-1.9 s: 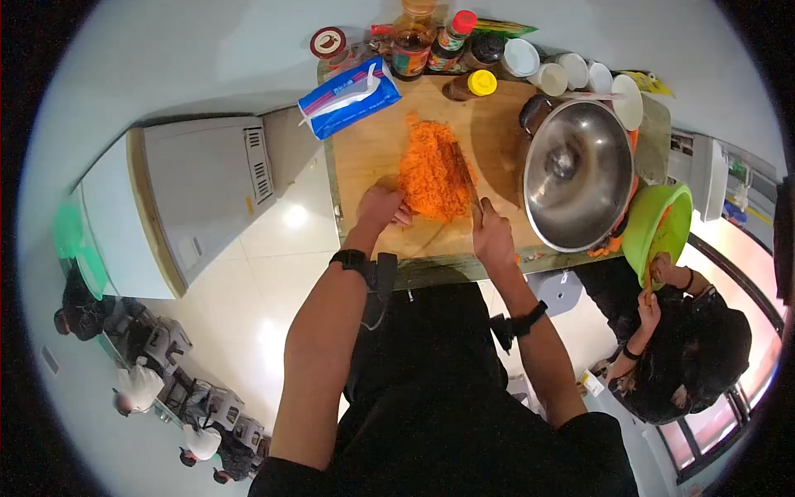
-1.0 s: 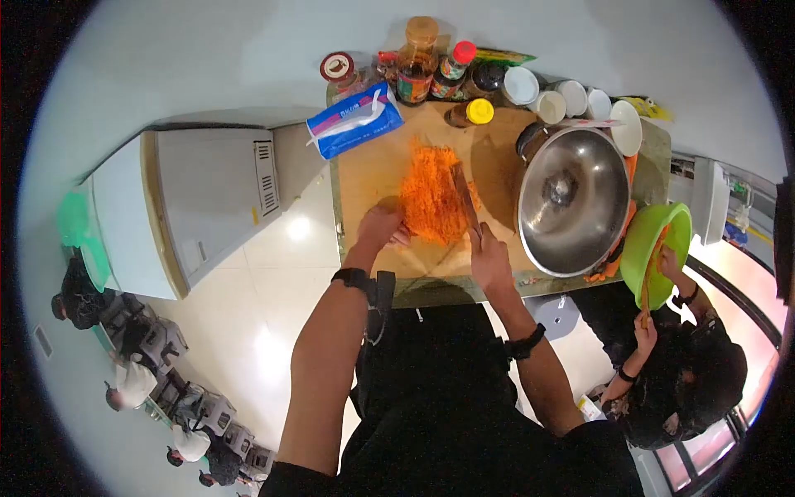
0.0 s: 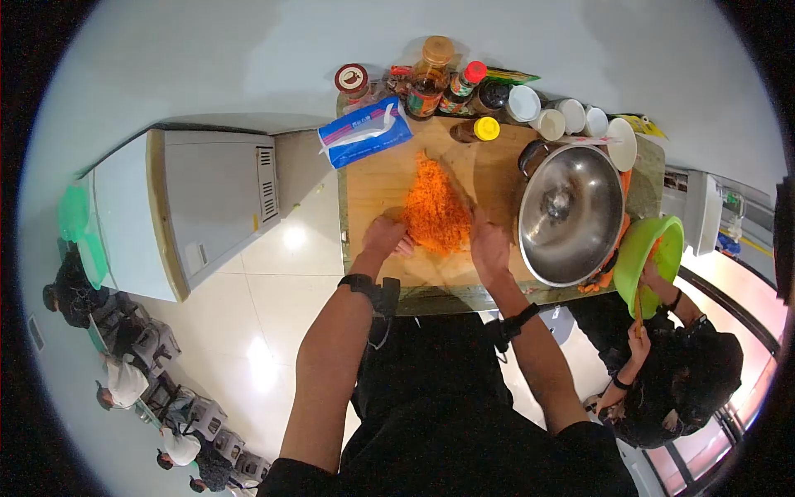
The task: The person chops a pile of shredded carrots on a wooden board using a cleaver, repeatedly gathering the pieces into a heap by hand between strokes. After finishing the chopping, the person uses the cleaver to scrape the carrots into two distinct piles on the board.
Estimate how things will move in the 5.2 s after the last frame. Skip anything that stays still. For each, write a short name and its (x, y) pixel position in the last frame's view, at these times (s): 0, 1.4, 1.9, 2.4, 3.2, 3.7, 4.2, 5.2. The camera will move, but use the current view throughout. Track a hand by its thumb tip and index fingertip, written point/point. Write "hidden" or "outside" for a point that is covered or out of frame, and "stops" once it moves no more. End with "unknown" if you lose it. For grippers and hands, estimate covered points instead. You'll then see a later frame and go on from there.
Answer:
metal cleaver: (458, 188) (495, 226) (456, 212) (462, 207) (446, 219) (434, 220) (429, 218) (438, 221)
left hand: (402, 224)/(405, 239) (410, 214)/(408, 189) (396, 283)/(409, 271) (413, 268)/(422, 257) (377, 251)/(392, 233) (376, 251)/(392, 227) (378, 252)/(394, 232) (379, 260)/(391, 230)
right hand: (475, 226)/(480, 212) (489, 264)/(501, 241) (454, 252)/(463, 242) (467, 236)/(474, 229) (456, 251)/(462, 248) (448, 254)/(452, 244) stops

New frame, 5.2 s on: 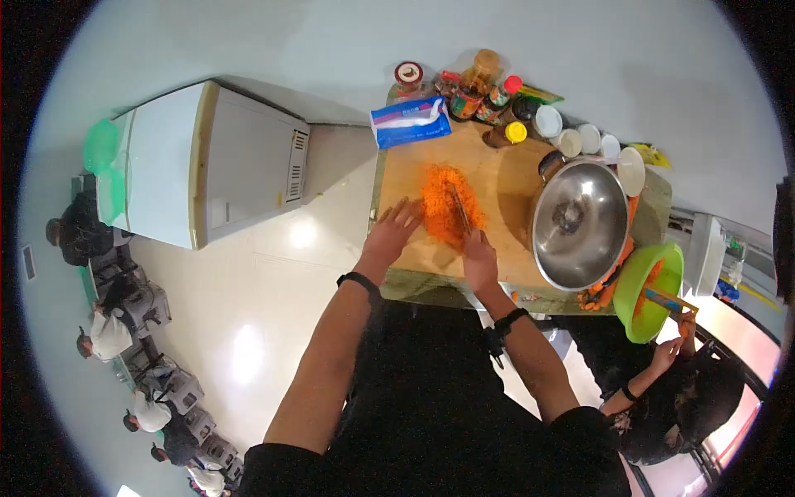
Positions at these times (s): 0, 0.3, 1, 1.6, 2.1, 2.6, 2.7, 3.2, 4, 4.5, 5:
metal cleaver: (462, 212) (471, 219) (462, 207) (461, 205) (461, 202) (472, 194) (472, 194) (458, 203) (477, 200) (467, 205) (463, 201)
right hand: (466, 239)/(470, 235) (480, 246)/(485, 242) (479, 239)/(480, 230) (478, 237)/(481, 229) (475, 227)/(478, 219) (483, 221)/(489, 214) (478, 219)/(485, 209) (469, 233)/(476, 223) (479, 222)/(483, 223) (478, 231)/(482, 226) (466, 225)/(474, 228)

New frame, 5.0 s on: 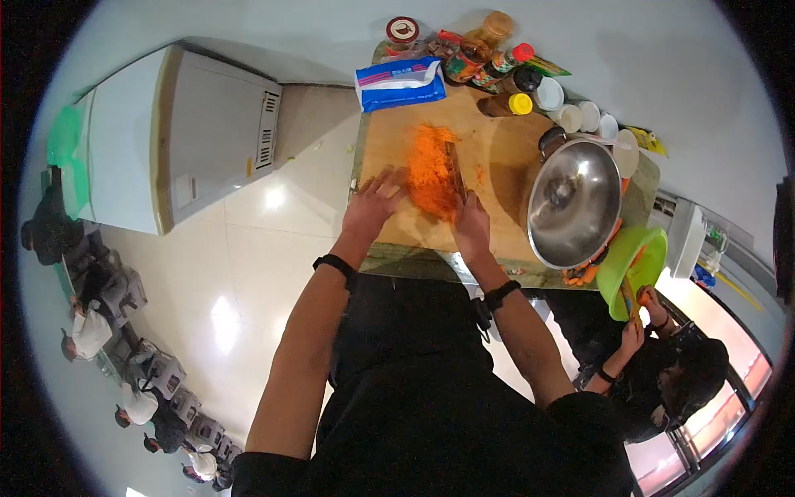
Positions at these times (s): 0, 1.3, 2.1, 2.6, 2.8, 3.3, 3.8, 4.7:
metal cleaver: (455, 171) (456, 181) (456, 182) (455, 156) (457, 155) (450, 171) (470, 143) (462, 162)
pile of shredded carrots: (432, 171) (432, 171) (432, 171) (432, 171) (432, 171) (432, 171) (447, 196) (439, 188)
left hand: (389, 216)/(406, 186) (387, 207)/(406, 187) (389, 208)/(409, 186) (384, 207)/(406, 183) (386, 206)/(407, 182) (393, 191)/(404, 167) (457, 180)/(465, 157) (413, 184)/(420, 166)
right hand: (458, 198)/(465, 200) (451, 210)/(460, 196) (455, 209)/(464, 207) (456, 183)/(462, 185) (458, 186)/(466, 185) (456, 199)/(461, 201) (484, 185)/(487, 162) (474, 193)/(478, 183)

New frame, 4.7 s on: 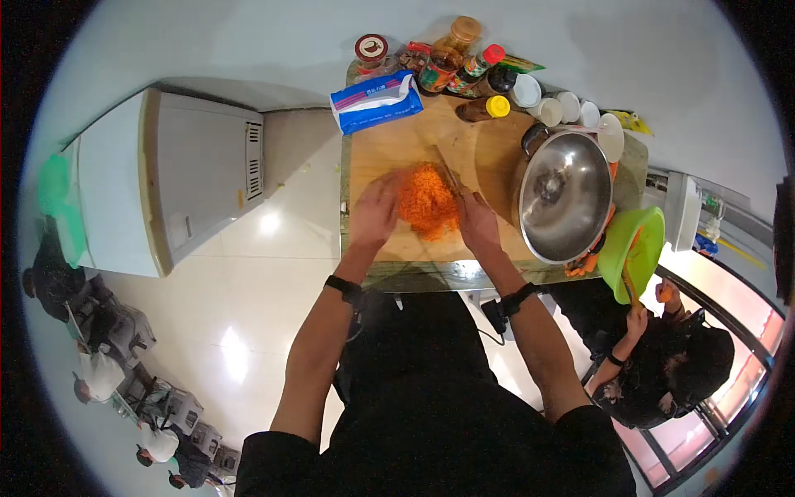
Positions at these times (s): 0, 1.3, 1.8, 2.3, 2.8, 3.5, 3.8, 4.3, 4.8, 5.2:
metal cleaver: (447, 171) (433, 180) (439, 183) (443, 187) (465, 198) (450, 197) (451, 187) (431, 198) (447, 210) (453, 211)
left hand: (401, 201)/(406, 182) (387, 185)/(384, 197) (386, 186)/(383, 202) (388, 178)/(388, 194) (388, 188)/(381, 203) (387, 184)/(388, 202) (385, 182)/(387, 199) (389, 178)/(388, 194) (382, 186)/(386, 197) (409, 194)/(409, 175)
right hand: (463, 202)/(466, 190) (440, 216)/(443, 208) (446, 215)/(452, 206) (447, 222)/(454, 209) (469, 227)/(474, 224) (456, 227)/(462, 226) (457, 215)/(462, 211) (439, 223)/(445, 218) (449, 249)/(455, 230) (469, 243)/(472, 234)

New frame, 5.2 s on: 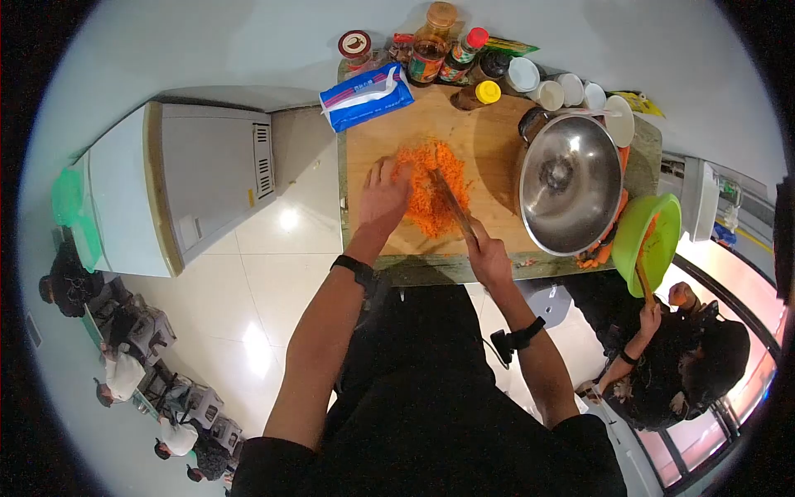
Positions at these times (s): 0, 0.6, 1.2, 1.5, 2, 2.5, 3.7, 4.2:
metal cleaver: (451, 203) (455, 183) (451, 187) (443, 188) (423, 189) (435, 184) (433, 189) (441, 181)
left hand: (405, 187)/(404, 168) (417, 192)/(409, 159) (415, 190)/(401, 156) (412, 191)/(396, 155) (386, 194)/(383, 177) (390, 196)/(384, 188) stops
right hand: (468, 236)/(472, 226) (460, 218)/(468, 218) (453, 233)/(463, 229) (452, 216)/(460, 214) (434, 228)/(443, 228) (442, 225)/(450, 221) (440, 225)/(448, 224) (446, 216)/(453, 213)

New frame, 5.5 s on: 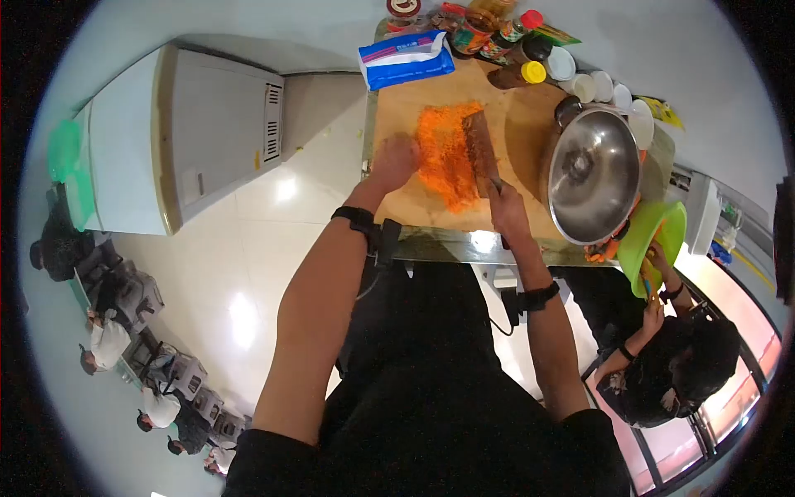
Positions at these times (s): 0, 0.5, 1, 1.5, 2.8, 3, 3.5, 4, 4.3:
metal cleaver: (481, 153) (477, 154) (476, 169) (490, 155) (466, 157) (471, 149) (449, 162) (451, 171) (464, 158)
right hand: (488, 182)/(488, 192) (479, 185)/(485, 187) (481, 202)/(488, 204) (496, 192)/(500, 196) (471, 188)/(477, 186) (480, 190)/(488, 187) (460, 191)/(470, 189) (462, 206)/(472, 205) (477, 187)/(483, 186)

